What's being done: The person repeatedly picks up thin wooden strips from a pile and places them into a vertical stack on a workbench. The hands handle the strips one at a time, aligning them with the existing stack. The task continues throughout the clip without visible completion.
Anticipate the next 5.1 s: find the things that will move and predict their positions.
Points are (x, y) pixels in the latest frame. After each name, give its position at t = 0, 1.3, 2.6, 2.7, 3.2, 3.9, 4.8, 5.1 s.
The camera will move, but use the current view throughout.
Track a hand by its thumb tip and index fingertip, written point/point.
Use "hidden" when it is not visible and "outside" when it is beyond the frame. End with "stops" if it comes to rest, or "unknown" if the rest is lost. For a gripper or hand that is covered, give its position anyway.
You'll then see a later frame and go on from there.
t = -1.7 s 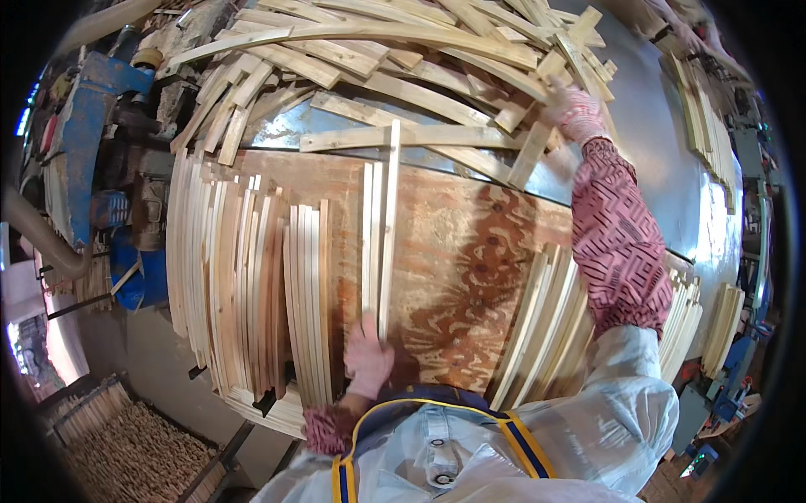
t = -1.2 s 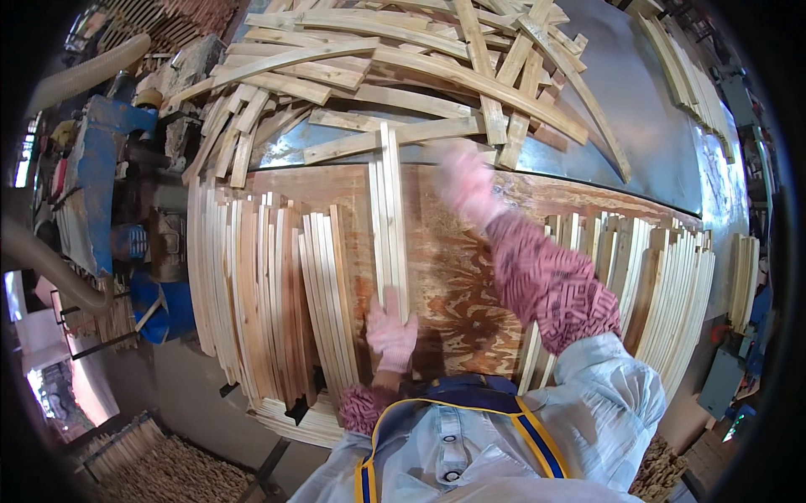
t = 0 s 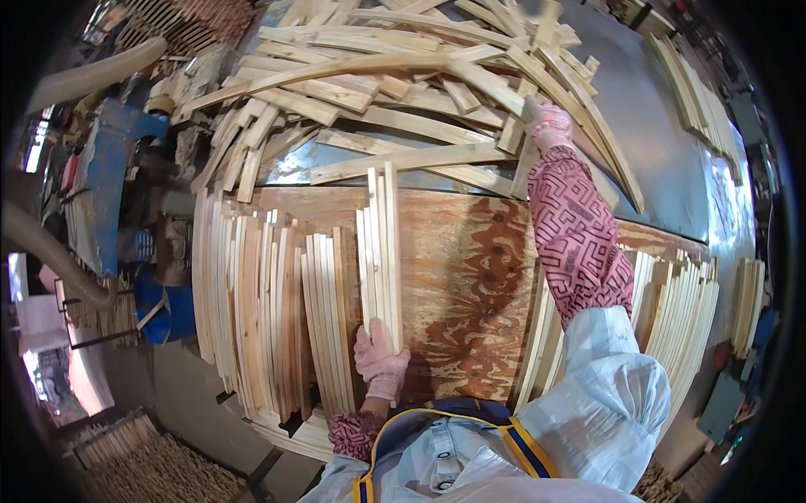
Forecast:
bundle of pale wooden strips: (380, 258) (376, 263) (390, 292) (390, 292) (390, 292) (404, 305) (396, 269) (396, 269)
tan wooden strip: hidden hidden (416, 227) (409, 231) (390, 290) hidden hidden hidden
pale wooden strip: hidden hidden (478, 121) (466, 154) (447, 295) (433, 295) hidden hidden
pinkish wooden strip: hidden hidden hidden hidden hidden (469, 149) (438, 248) (422, 250)
pale wooden strip: hidden hidden (417, 165) (417, 165) (417, 165) (417, 165) (417, 165) (400, 151)
left hand: (406, 349)/(373, 322) (408, 355)/(379, 327) (419, 307)/(412, 295) (425, 304)/(412, 290) (391, 355)/(379, 335) (407, 368)/(375, 341) (455, 286)/(456, 273) (438, 302)/(437, 288)
right hand: (525, 126)/(530, 96) (515, 289)/(524, 252) (575, 148)/(576, 131) (552, 205)/(557, 189) (454, 365)/(446, 359) (451, 318)/(455, 296) (487, 196)/(489, 188) (490, 176)/(488, 157)

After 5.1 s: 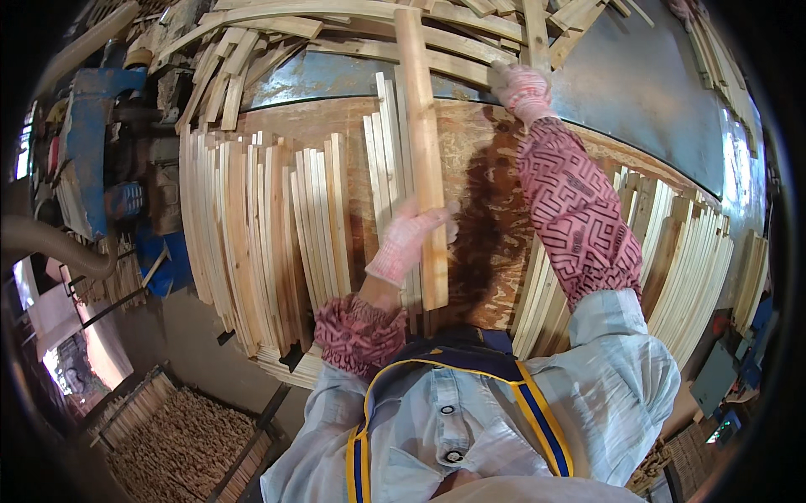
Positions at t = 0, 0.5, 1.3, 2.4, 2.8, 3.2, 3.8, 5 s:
bundle of pale wooden strips: (390, 176) (403, 210) (404, 204) (413, 202) (413, 202) (404, 203) (407, 194) (428, 232)
pinkish wooden strip: (424, 157) (376, 205) hidden hidden hidden hidden hidden hidden
pale wooden strip: (401, 54) (474, 157) (436, 202) hidden hidden hidden hidden hidden
reddish-streaked wooden strip: hidden hidden (433, 30) (352, 175) (369, 194) (367, 205) hidden hidden
pale wooden strip: hidden hidden hidden (485, 35) (461, 188) (444, 201) hidden hidden
wide pale wooden strip: hidden hidden hidden (394, 33) (394, 33) (394, 33) (368, 106) hidden
left hand: (442, 213)/(441, 199) (389, 256)/(371, 242) (388, 261)/(366, 239) (379, 266)/(370, 244) (383, 275)/(364, 256) (382, 292)/(364, 277) (400, 137)/(414, 133) (410, 284)/(381, 259)
right hand: (501, 86)/(499, 67) (517, 221)/(510, 221) (514, 85)/(520, 76) (576, 82)/(555, 93) (465, 305)/(473, 288) (473, 88)/(478, 65) (430, 56)/(437, 32) (473, 241)/(492, 212)

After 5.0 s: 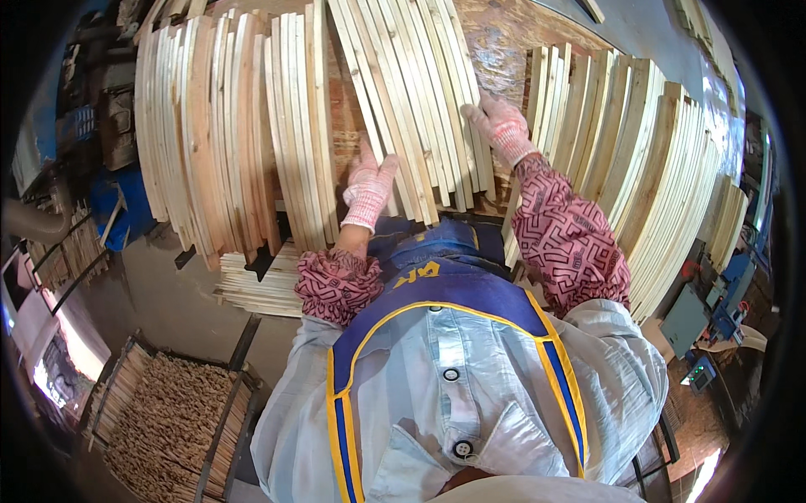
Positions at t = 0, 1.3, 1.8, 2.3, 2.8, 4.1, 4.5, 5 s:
bundle of pale wooden strips: (413, 101) (418, 117) (429, 86) (462, 88) (425, 104) (404, 92) (392, 94) (384, 113)
pale wooden strip: hidden (541, 84) (222, 296) hidden hidden hidden hidden hidden
pale wooden strip: hidden hidden hidden hidden hidden (457, 92) (449, 73) (366, 40)
left hand: (394, 161)/(358, 139) (499, 67)/(528, 41) (231, 292)/(223, 292) (257, 230)/(260, 227) (375, 218)/(327, 187) (407, 136)/(414, 124) (414, 143)/(406, 135) (389, 153)/(387, 123)
right hand: (463, 110)/(480, 87) (478, 115)/(485, 91) (465, 125)/(498, 92) (474, 121)/(496, 125) (444, 142)/(499, 97) (467, 190)/(479, 161) (469, 145)/(462, 135) (426, 164)/(432, 127)

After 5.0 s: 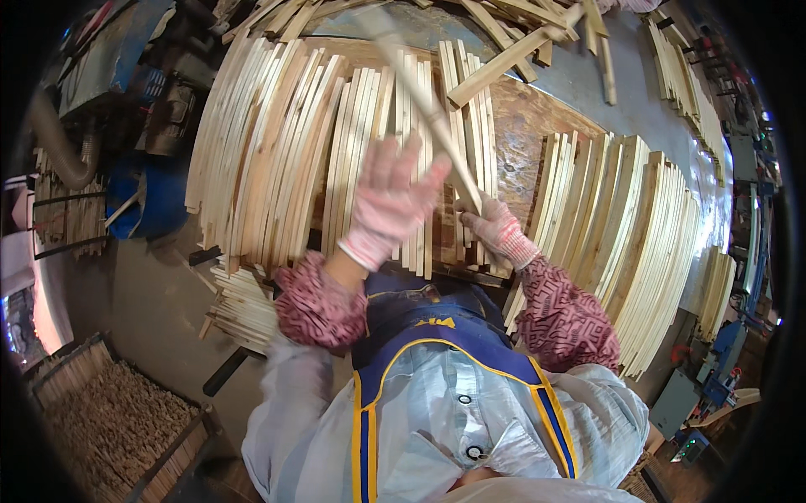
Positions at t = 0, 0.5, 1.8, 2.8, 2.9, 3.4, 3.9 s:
bundle of pale wooden strips: (441, 157) (440, 158) (446, 178) (447, 184) (449, 176) (444, 178) (455, 186)
tan wooden strip: (506, 62) (506, 62) (506, 62) (506, 62) (506, 62) (571, 81) (475, 147)
left hand: (436, 193)/(445, 162) (260, 174)/(240, 164) (409, 181)/(413, 171) (436, 216)/(398, 183) (438, 216)/(400, 182) (437, 217)/(396, 184) (439, 186)/(422, 184)
right hand: (455, 218)/(461, 190) (453, 166)/(501, 137) (486, 188)/(484, 182) (480, 188)/(496, 166) (481, 197)/(493, 181) (521, 141)/(521, 128) (483, 208)/(484, 197)

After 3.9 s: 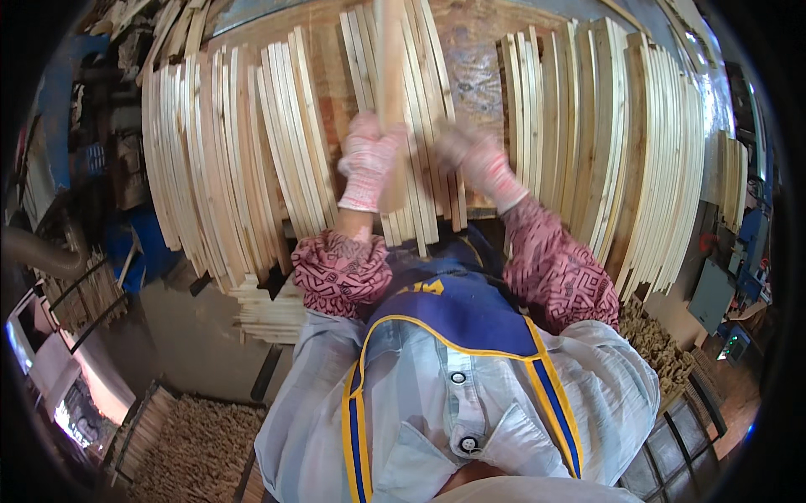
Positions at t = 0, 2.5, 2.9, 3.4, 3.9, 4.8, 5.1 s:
pale knotted wooden strip: hidden outside outside outside (335, 19) (348, 35) hidden
pale wooden strip: hidden outside outside outside outside (453, 37) (487, 35)
left hand: (390, 132)/(375, 135) (541, 168)/(528, 136) (407, 119)/(387, 107) (415, 41)/(420, 39) (354, 67)/(374, 54) (386, 109)/(352, 90) (389, 52)/(356, 24)
right hand: (443, 142)/(443, 127) outside outside outside outside (449, 123)/(467, 106) (464, 115)/(484, 89)

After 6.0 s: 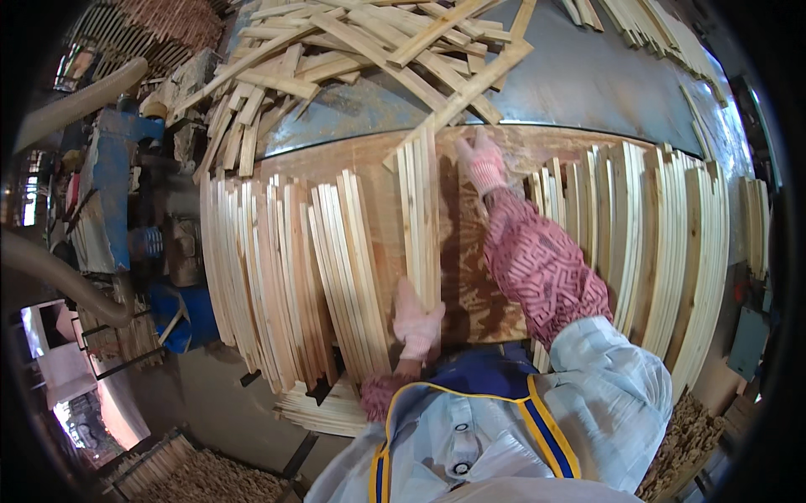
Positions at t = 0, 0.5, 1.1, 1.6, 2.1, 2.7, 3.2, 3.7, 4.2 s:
second bundle of pale wooden strips: (421, 226) (393, 210) (392, 206) (397, 202) (424, 228) (418, 210) (418, 214) (425, 218) (436, 251)
yellowish wooden strip: (460, 101) (492, 112) (403, 198) hidden hidden hidden hidden hidden hidden
pale wooden strip: hidden hidden (426, 47) (448, 68) (442, 221) hidden hidden hidden hidden
tan wooden strip: hidden hidden hidden (387, 71) (387, 71) (388, 70) (384, 13) (441, 121) hidden
pale wooden strip: hidden hidden hidden hidden hidden hidden (405, 8) (498, 130) (466, 253)
left hand: (443, 307)/(404, 285) (425, 285)/(385, 265) (436, 282)/(394, 259) (438, 278)/(399, 252) (460, 274)/(416, 252) (463, 284)/(419, 263) (464, 291)/(420, 267) (462, 275)/(420, 253) (423, 237)/(390, 217)
right hand: (462, 144)/(480, 141) (483, 137)/(474, 122) (465, 94)/(484, 70) (483, 141)/(465, 130) (467, 257)/(470, 241) (466, 120)/(467, 101) (421, 53)/(436, 39) (493, 228)/(486, 221) (460, 228)/(474, 217)

